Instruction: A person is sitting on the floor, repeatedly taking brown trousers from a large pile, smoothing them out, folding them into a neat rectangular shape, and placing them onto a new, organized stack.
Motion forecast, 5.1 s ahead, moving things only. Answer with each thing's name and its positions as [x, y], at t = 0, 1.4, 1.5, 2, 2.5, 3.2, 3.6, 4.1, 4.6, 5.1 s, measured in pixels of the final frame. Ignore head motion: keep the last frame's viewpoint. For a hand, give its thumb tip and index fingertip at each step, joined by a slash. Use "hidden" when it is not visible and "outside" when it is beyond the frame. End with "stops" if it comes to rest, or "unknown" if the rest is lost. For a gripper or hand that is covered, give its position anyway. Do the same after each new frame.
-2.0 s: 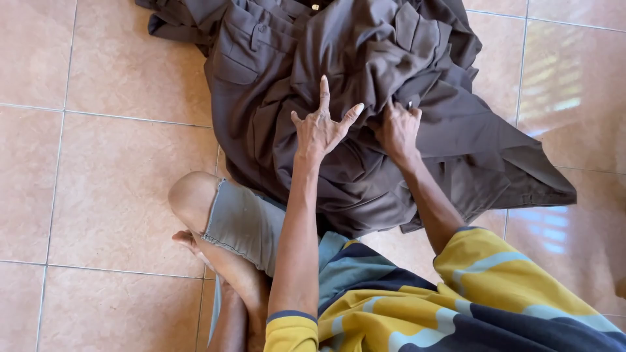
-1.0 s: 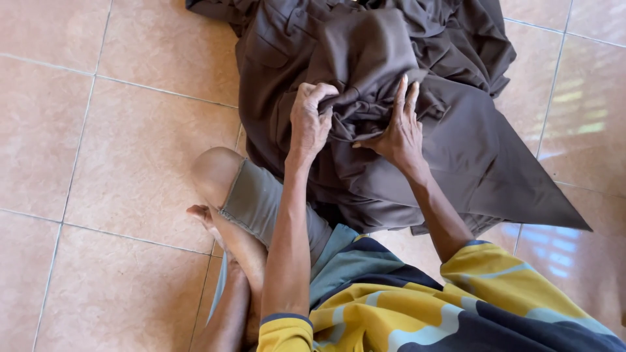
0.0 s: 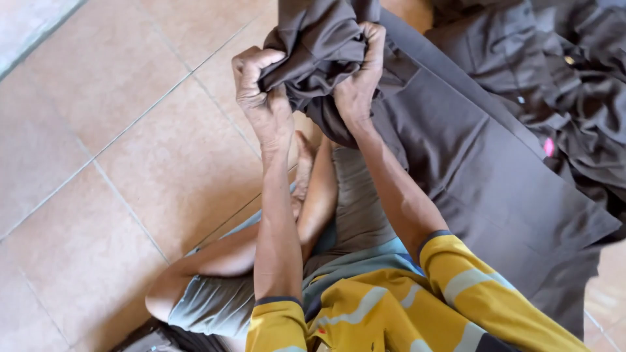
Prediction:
brown trousers: [377, 93] [215, 159] [210, 160] [214, 163] [196, 178] [224, 166] [217, 172] [174, 198] [190, 211] [208, 201]
left hand: [281, 68]/[284, 59] [227, 196]/[183, 213] [227, 196]/[182, 217] [208, 201]/[191, 224] [160, 126]/[139, 123] [245, 184]/[224, 186] [248, 196]/[233, 195] [232, 199]/[193, 168] [173, 211]/[175, 205] [154, 230]/[167, 235]
right hand: [344, 57]/[352, 40] [252, 125]/[256, 114] [241, 126]/[242, 115] [269, 179]/[256, 160] [224, 288]/[228, 266] [259, 134]/[270, 128] [250, 138]/[254, 131] [242, 181]/[237, 184] [228, 158]/[219, 147] [277, 162]/[278, 154]

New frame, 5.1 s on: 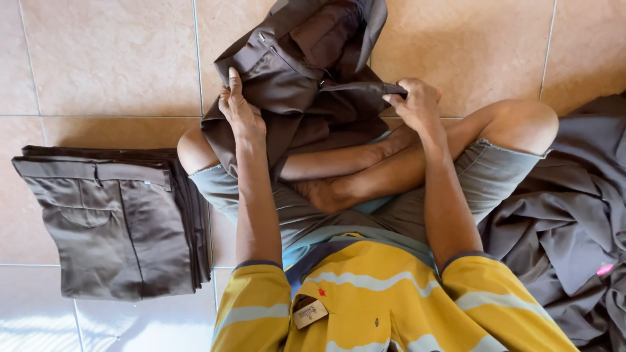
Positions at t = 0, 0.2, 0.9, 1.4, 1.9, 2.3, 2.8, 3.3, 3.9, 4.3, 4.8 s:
brown trousers: [298, 83] [295, 83] [312, 75] [309, 74] [310, 80] [308, 76] [292, 74] [337, 32] [330, 31] [343, 34] [355, 34]
left hand: [230, 70]/[236, 85] [234, 24]/[232, 15] [346, 47]/[343, 35] [376, 90]/[379, 66] [364, 93]/[383, 82] [390, 124]/[393, 88] [396, 50]/[379, 38] outside [176, 63]/[181, 75] [172, 70]/[179, 78] [176, 74]/[180, 75]
right hand: [388, 99]/[394, 92] [389, 97]/[404, 98] [382, 115]/[404, 106] [399, 120]/[400, 91] [402, 118]/[405, 107] [394, 109]/[402, 97] [285, 162]/[276, 130] [371, 97]/[370, 77] [367, 105]/[371, 97] [408, 69]/[434, 69] [400, 63]/[383, 47]

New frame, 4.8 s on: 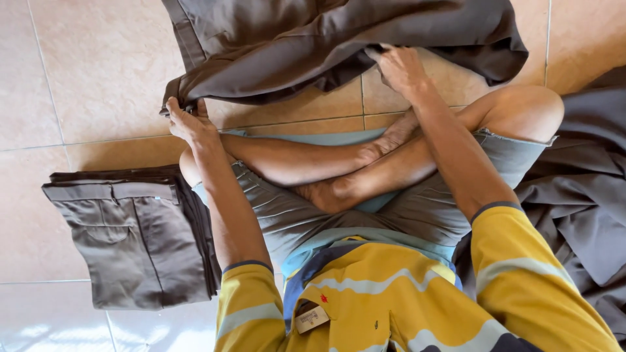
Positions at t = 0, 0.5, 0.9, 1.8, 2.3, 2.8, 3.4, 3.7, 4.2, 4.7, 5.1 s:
brown trousers: [337, 41] [334, 44] [332, 55] [323, 49] [322, 24] [289, 54] [275, 63] [280, 63] [285, 55] [267, 19] [282, 47]
left hand: [171, 99]/[177, 100] [170, 98]/[174, 105] [169, 100]/[174, 107] [199, 84]/[176, 86] [297, 37]/[310, 19] [168, 43]/[175, 21] [158, 86]/[158, 67] [164, 99]/[163, 83] [162, 77]/[165, 69] [119, 99]/[112, 81] [241, 95]/[242, 85]
right hand: [387, 63]/[369, 49] [427, 64]/[424, 55] [393, 89]/[387, 88] [390, 52]/[384, 53] [378, 28]/[378, 19] [419, 32]/[403, 24] [366, 61]/[365, 41] [417, 29]/[421, 36] [444, 6]/[444, 9] [430, 71]/[421, 48] [396, 76]/[396, 63]

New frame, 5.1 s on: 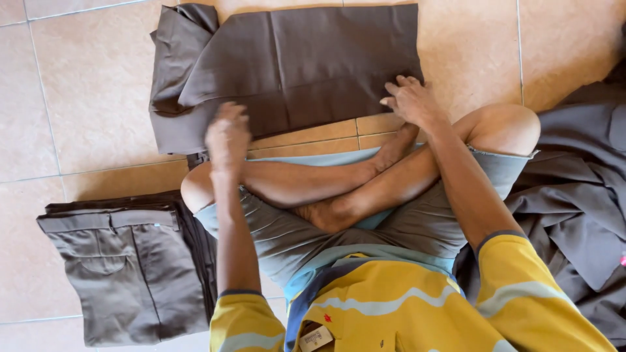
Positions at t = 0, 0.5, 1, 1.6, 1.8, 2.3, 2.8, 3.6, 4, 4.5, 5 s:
brown trousers: [279, 76] [273, 75] [274, 73] [274, 78] [276, 76] [274, 78] [268, 81] [242, 90] [247, 87] [297, 67] [291, 64]
left hand: [242, 122]/[242, 112] [258, 129]/[243, 103] [270, 132]/[249, 111] [259, 102]/[211, 96] [259, 101]/[210, 95] [269, 101]/[249, 83] [268, 99]/[247, 82] [305, 108]/[296, 101] [308, 113]/[300, 104] [308, 119]/[305, 110] [298, 111]/[297, 107]
right hand: [386, 99]/[385, 87] [390, 67]/[397, 64] [401, 64]/[411, 64] [407, 65]/[417, 76] [405, 67]/[423, 70] [383, 78]/[387, 52] [405, 65]/[408, 68] [329, 64]/[332, 65] [355, 79]/[365, 78] [430, 57]/[452, 51] [384, 75]/[379, 55]

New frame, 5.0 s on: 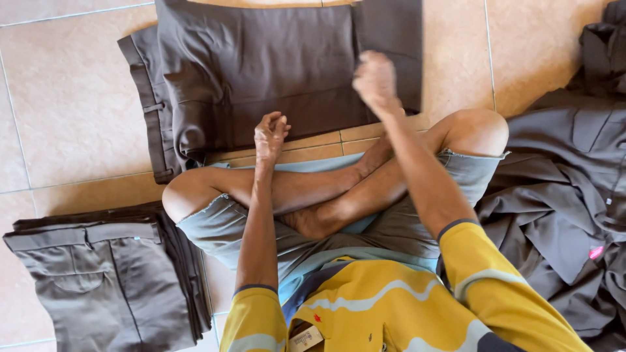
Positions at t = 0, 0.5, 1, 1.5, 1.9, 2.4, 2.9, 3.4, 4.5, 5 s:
brown trousers: [274, 73] [244, 87] [279, 86] [286, 82] [286, 88] [300, 84] [249, 92] [262, 92] [289, 77] [290, 78]
left hand: [283, 119]/[282, 115] [258, 117]/[257, 128] [297, 129]/[289, 127] [315, 106]/[308, 101] [301, 108]/[298, 106] [325, 116]/[314, 102] [310, 134]/[320, 121] [316, 138]/[325, 136] [335, 123]/[314, 92] [334, 120]/[313, 88]
right hand: [367, 83]/[361, 64] [359, 75]/[371, 71] [425, 69]/[433, 69] [416, 70]/[445, 61] [415, 67]/[429, 68] [449, 35]/[465, 37] [220, 40]/[236, 47] [324, 98]/[336, 93] [318, 66]/[326, 40] [354, 10]/[343, 4]

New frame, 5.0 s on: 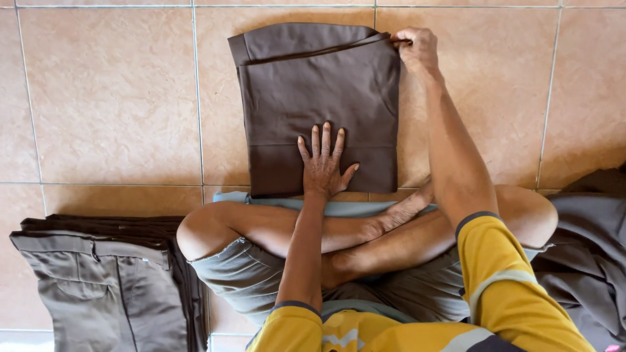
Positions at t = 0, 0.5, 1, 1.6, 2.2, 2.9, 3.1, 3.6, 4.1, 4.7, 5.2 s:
brown trousers: [319, 110] [316, 109] [315, 109] [322, 107] [267, 90] [320, 95] [320, 96] [325, 98] [348, 84] [339, 92] [339, 94]
left hand: [358, 165]/[342, 130] [357, 166]/[340, 130] [352, 160]/[338, 129] [278, 129]/[257, 112] unknown
right hand: [401, 45]/[390, 36] [386, 43]/[396, 17] [366, 112]/[385, 86] [356, 119]/[375, 98] [366, 55]/[340, 53] [364, 130]/[373, 131] [371, 132]/[380, 138] [366, 138]/[381, 132] [371, 149]/[382, 132] [317, 192]/[311, 171] [316, 193]/[311, 172]

